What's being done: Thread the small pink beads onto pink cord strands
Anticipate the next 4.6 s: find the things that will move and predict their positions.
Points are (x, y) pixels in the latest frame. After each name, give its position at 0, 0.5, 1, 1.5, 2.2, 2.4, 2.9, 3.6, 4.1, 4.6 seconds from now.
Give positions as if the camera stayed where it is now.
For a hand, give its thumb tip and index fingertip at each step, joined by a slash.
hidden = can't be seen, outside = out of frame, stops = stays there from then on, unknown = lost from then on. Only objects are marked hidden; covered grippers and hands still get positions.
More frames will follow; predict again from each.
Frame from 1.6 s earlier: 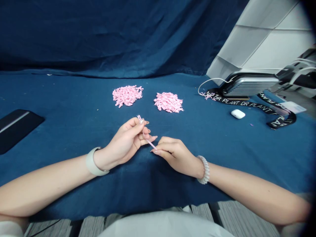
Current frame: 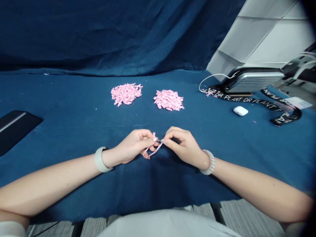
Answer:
pink cord strand: (154, 150) (157, 145) (158, 143) (158, 141) (159, 140) (159, 140) (158, 141) (156, 152) (157, 140) (158, 139)
left hand: (158, 139)/(155, 144) (161, 144)/(159, 151) (163, 146)/(160, 152) (162, 145)/(159, 151) (163, 144)/(160, 149) (163, 145)/(159, 150) (161, 144)/(160, 149) (159, 156)/(155, 161) (159, 143)/(157, 147) (162, 142)/(158, 147)
right hand: (164, 140)/(165, 145) (162, 139)/(162, 142) (159, 139)/(158, 142) (160, 138)/(158, 141) (161, 134)/(163, 140) (161, 134)/(163, 140) (160, 139)/(155, 136) (157, 156)/(149, 149) (158, 137)/(157, 142) (161, 137)/(161, 141)

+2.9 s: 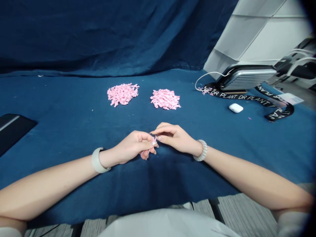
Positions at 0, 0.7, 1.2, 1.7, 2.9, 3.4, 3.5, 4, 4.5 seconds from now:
pink cord strand: (155, 140) (153, 151) (153, 139) (155, 138) stops
left hand: (158, 144)/(157, 148) (156, 155)/(153, 160) (155, 142)/(154, 146) (158, 141)/(155, 146) stops
right hand: (157, 138)/(151, 136) (154, 155)/(146, 149) (155, 136)/(154, 141) (157, 137)/(158, 140) (155, 138)/(158, 142) (156, 135)/(159, 140) (158, 132)/(160, 139) (155, 137)/(160, 147) (154, 137)/(158, 141)

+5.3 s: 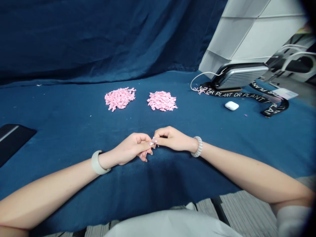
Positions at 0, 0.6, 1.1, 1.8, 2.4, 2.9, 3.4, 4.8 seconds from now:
pink cord strand: (154, 142) (153, 146) (154, 142) (156, 139) (156, 136) (153, 136) (152, 135) (155, 144)
left hand: (156, 143)/(153, 149) (158, 147)/(155, 152) (158, 145)/(155, 150) (156, 143)/(156, 146) (149, 141)/(152, 145) (151, 140)/(153, 141) (151, 136)/(150, 137) (159, 146)/(153, 147)
right hand: (153, 143)/(158, 147) (151, 144)/(156, 149) (153, 137)/(159, 144) (159, 130)/(163, 138) (159, 127)/(164, 135) (155, 132)/(159, 140) (155, 130)/(159, 137) (155, 130)/(158, 140)

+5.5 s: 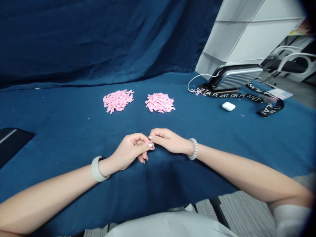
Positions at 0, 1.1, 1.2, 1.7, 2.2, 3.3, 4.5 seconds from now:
pink cord strand: (152, 144) (148, 139) (148, 139) (149, 141) (150, 141) (147, 137) (152, 137)
left hand: (153, 144)/(150, 146) (149, 138)/(145, 140) (149, 138)/(144, 141) (151, 140)/(145, 143) (152, 141)/(147, 144) (144, 134)/(144, 135) (129, 139)/(146, 141)
right hand: (149, 137)/(153, 144) (152, 144)/(154, 144) (151, 145)/(153, 144) (153, 142)/(150, 142) (153, 143)/(150, 144) (153, 142)/(152, 141) (155, 142)/(156, 142)

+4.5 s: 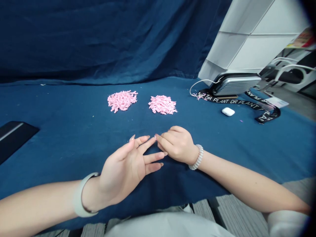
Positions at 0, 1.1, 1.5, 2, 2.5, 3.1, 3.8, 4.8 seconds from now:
left hand: (137, 136)/(152, 139) (155, 141)/(154, 139) (154, 140)/(153, 141) (152, 138)/(151, 140) (151, 138)/(151, 138) (153, 139)/(151, 142) (151, 138)/(151, 141) (153, 136)/(151, 140)
right hand: (160, 141)/(160, 141) (155, 139)/(154, 143) (156, 140)/(154, 142) (156, 140)/(154, 142) (156, 139)/(156, 142) (156, 146)/(153, 137) (155, 146)/(154, 140) (154, 142)/(153, 145)

